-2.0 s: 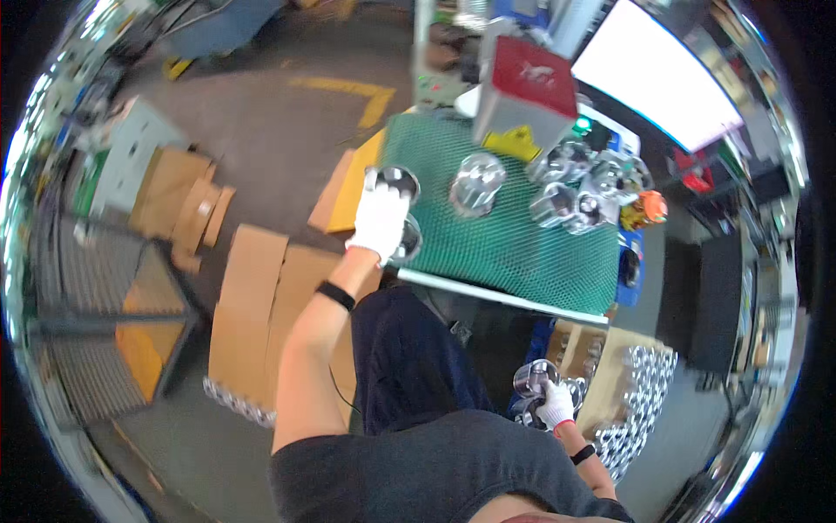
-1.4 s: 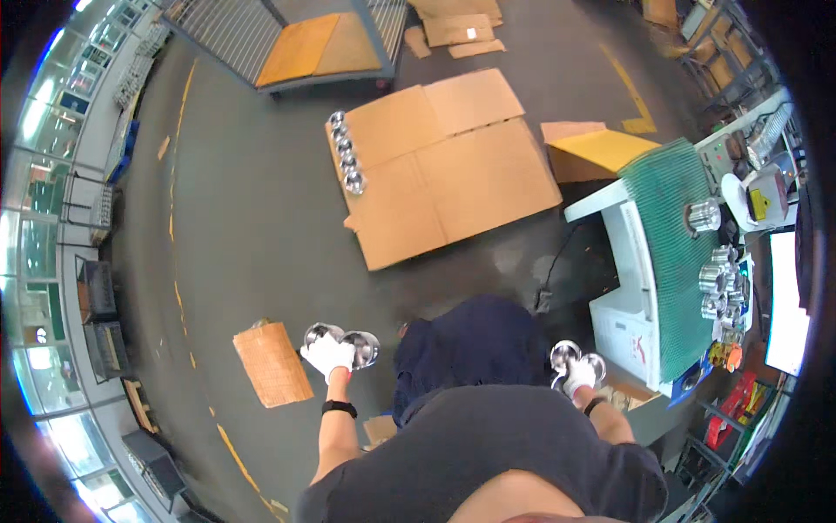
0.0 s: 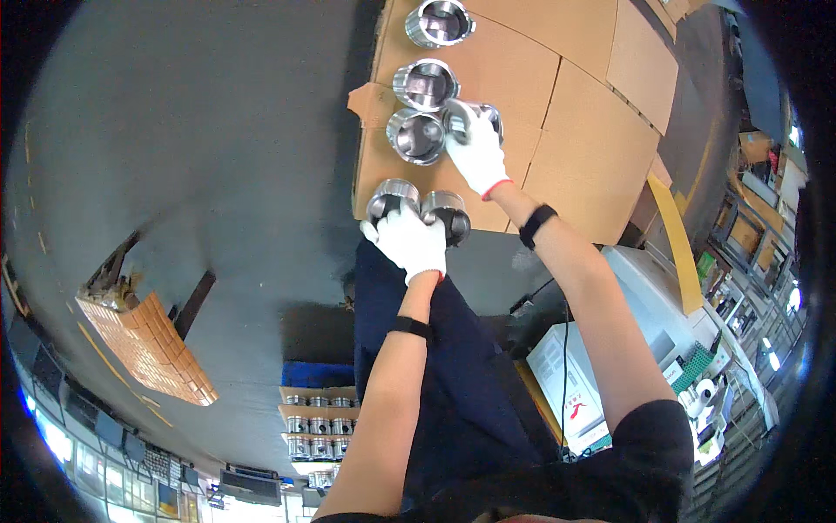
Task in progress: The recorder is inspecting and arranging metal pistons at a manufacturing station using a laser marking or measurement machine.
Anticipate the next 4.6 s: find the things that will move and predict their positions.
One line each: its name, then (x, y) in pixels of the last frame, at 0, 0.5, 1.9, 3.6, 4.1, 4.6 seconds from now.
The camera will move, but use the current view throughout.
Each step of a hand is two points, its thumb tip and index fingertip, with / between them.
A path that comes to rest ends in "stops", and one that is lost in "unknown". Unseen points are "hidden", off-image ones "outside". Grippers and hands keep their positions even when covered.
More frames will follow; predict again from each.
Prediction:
pair of metal pistons: (418, 213) (421, 185) hidden hidden hidden hidden
pair of metal pistons: hidden (473, 185) outside outside stops
bunch of three metal pistons: hidden hidden hidden hidden (375, 477) (416, 460)
left hand: (428, 215)/(409, 209) (433, 204)/(406, 184) (130, 385)/(133, 379) outside/(274, 484) (244, 407)/(225, 380) (540, 466)/(541, 449)
right hand: (450, 134)/(454, 108) (452, 200)/(464, 173) outside (523, 444)/(521, 429) (385, 473)/(382, 469) (424, 458)/(422, 456)

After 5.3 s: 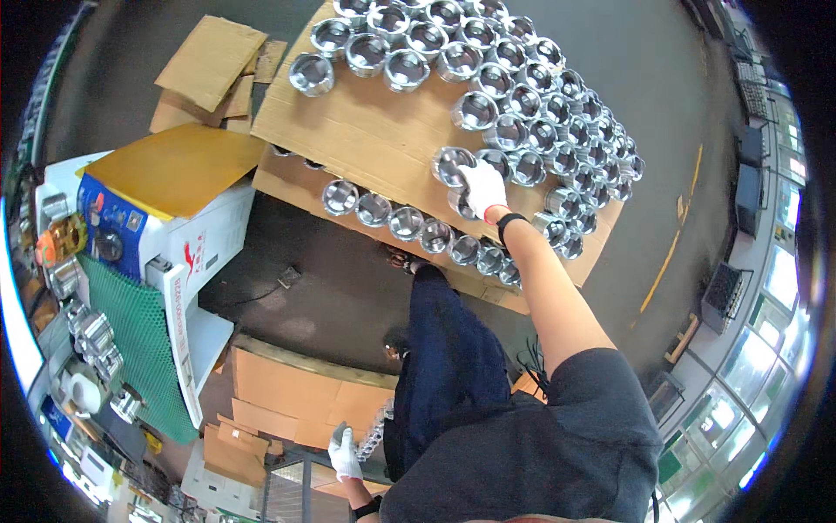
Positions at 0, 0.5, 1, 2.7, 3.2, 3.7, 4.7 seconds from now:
bunch of three metal pistons: (470, 178) (441, 265) (219, 336) hidden hidden hidden hidden
shiny metal piston: (127, 404) (127, 404) (127, 404) (127, 404) (127, 404) (176, 435) (271, 473)
shiny metal piston: hidden hidden hidden (186, 451) (163, 460) (166, 393) (133, 389)
left hand: (347, 430)/(344, 424) (391, 453)/(392, 449) (292, 437)/(293, 431) (182, 449)/(180, 437) (158, 467)/(156, 453) (126, 392)/(128, 387) (264, 473)/(263, 463)
right hand: (467, 178)/(461, 170) (437, 272)/(438, 243) (225, 338)/(203, 332) (176, 476)/(173, 465) (169, 481)/(138, 452) (144, 391)/(153, 387) (135, 406)/(120, 390)

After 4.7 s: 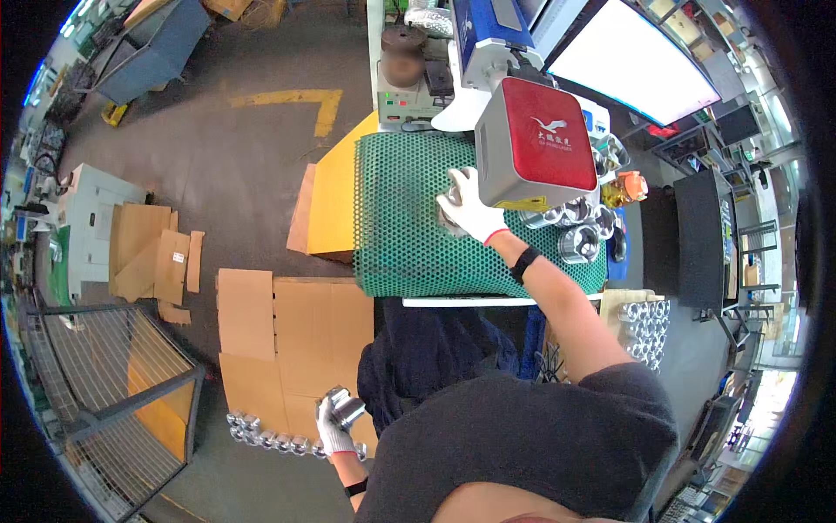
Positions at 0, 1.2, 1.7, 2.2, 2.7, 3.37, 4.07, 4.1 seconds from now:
shiny metal piston: (344, 409) (441, 318) (404, 351) (383, 269) (410, 144) stops
shiny metal piston: (542, 216) (542, 216) (542, 216) (542, 216) hidden hidden (353, 369) (354, 359)
left hand: (323, 398)/(335, 390) (455, 333)/(426, 293) (419, 371)/(373, 328) (333, 362)/(316, 352) (350, 335)/(336, 329) (418, 280)/(407, 258) (331, 347)/(337, 328) (325, 351)/(328, 331)
right hand: (438, 206)/(445, 176) (488, 319)/(472, 323) (406, 324)/(394, 329) (378, 277)/(387, 277) (402, 193)/(397, 180) (537, 233)/(541, 222) (393, 374)/(367, 345) (392, 364)/(370, 337)

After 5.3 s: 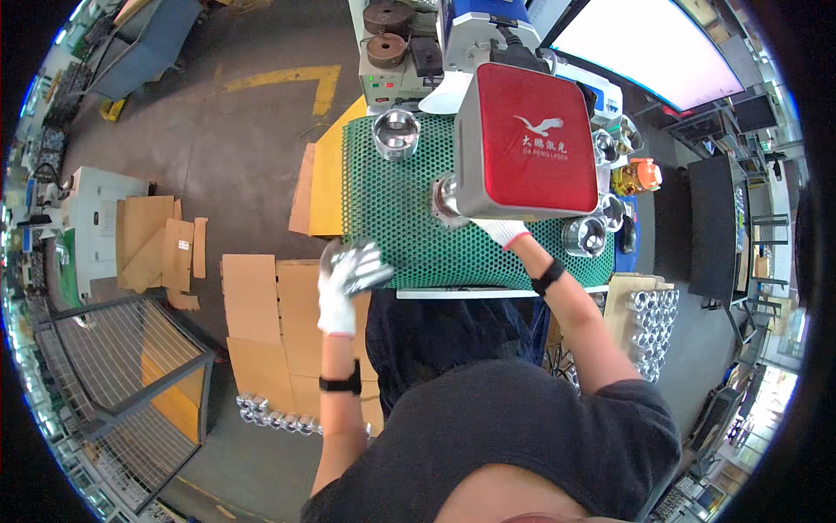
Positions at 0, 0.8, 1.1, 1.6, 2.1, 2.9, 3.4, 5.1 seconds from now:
shiny metal piston: (358, 268) (335, 365) (381, 314) (430, 316) (376, 175) stops
shiny metal piston: (451, 197) (449, 201) (455, 195) (455, 195) (455, 195) (455, 195) (455, 195) (335, 326)
shiny metal piston: (571, 191) (571, 191) (571, 191) (571, 191) (571, 191) (574, 198) (409, 330) (443, 189)
left hand: (353, 255)/(348, 241) (320, 349)/(334, 336) (356, 296)/(374, 285) (372, 303)/(392, 299) (305, 360)/(322, 348) (389, 251)/(402, 250) (336, 322)/(351, 315) (332, 320)/(320, 303)
right hand: (500, 180)/(475, 172) (436, 188)/(445, 154) (467, 254)/(465, 228) (440, 303)/(434, 312) (377, 176)/(374, 185) (572, 214)/(574, 224) (425, 337)/(421, 314) (430, 198)/(446, 163)

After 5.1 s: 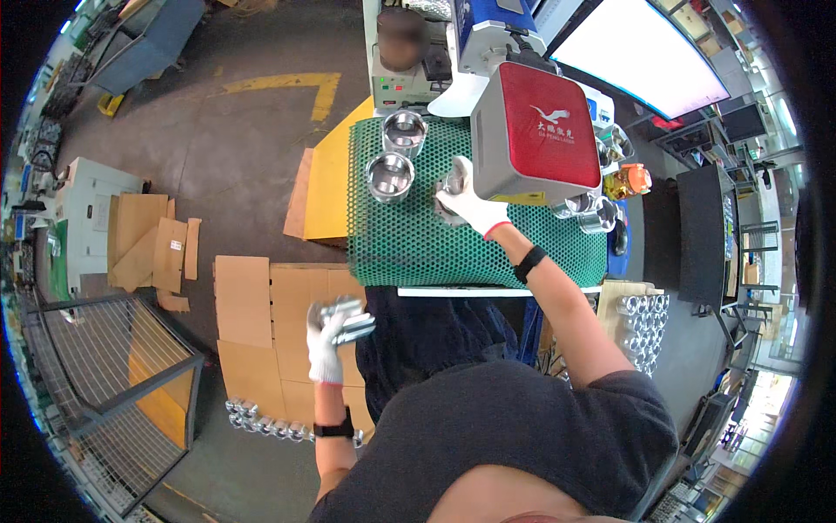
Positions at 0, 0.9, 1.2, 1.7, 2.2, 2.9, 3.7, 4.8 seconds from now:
shiny metal piston: (342, 320) (373, 326) (430, 324) (426, 274) (386, 225) stops
shiny metal piston: (453, 191) (463, 199) (463, 199) (463, 199) (463, 199) (463, 199) (463, 199) (421, 223)
shiny metal piston: (575, 205) (575, 205) (575, 205) (575, 205) (575, 205) (570, 203) (372, 335) hidden
left hand: (340, 314)/(326, 299) (359, 311)/(377, 299) (405, 306)/(425, 298) (353, 300)/(367, 297) (322, 318)/(336, 312) (363, 280)/(371, 274) (303, 326)/(334, 303) (437, 227)/(397, 191)
right hand: (441, 199)/(456, 166) (463, 252)/(472, 224) (471, 312)/(454, 304) (439, 272)/(440, 270) (393, 230)/(399, 224) (555, 213)/(562, 212) (403, 336)/(384, 310) (491, 213)/(497, 195)

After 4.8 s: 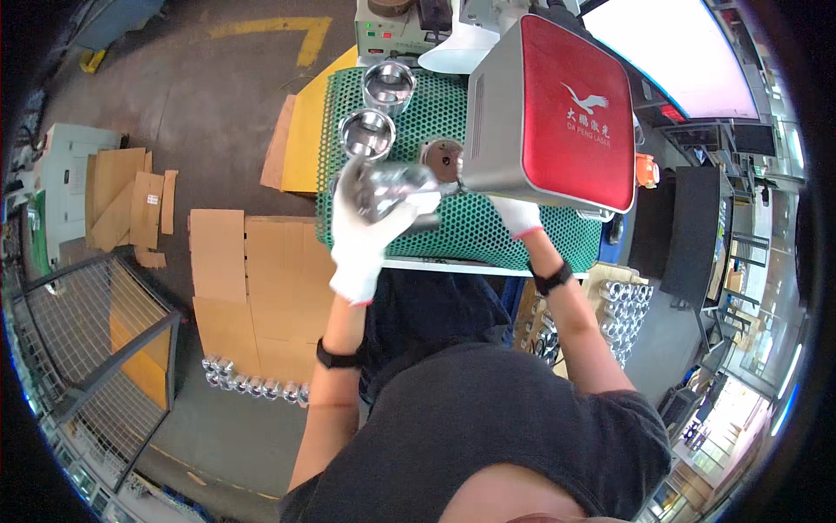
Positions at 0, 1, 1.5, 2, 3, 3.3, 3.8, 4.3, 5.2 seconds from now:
shiny metal piston: (396, 195) (312, 314) (502, 325) (602, 329) (429, 257) (405, 221) (414, 224) stops
shiny metal piston: (595, 199) (595, 199) (595, 199) (595, 199) (595, 199) (595, 199) (588, 201) (486, 279) (485, 283)
left hand: (413, 204)/(370, 156) (305, 310)/(302, 290) (483, 335)/(518, 291) (613, 291)/(616, 289) (405, 288)/(411, 289) (400, 258)/(402, 248) (400, 267)/(398, 260) (318, 304)/(320, 297) (470, 263)/(455, 241)
right hand: (479, 183)/(487, 162) (436, 182)/(453, 161) (523, 298)/(505, 308) (615, 319)/(614, 300) (417, 267)/(424, 260) (405, 249)/(401, 234) (583, 220)/(589, 207) (483, 290)/(490, 280) (499, 267)/(482, 250)

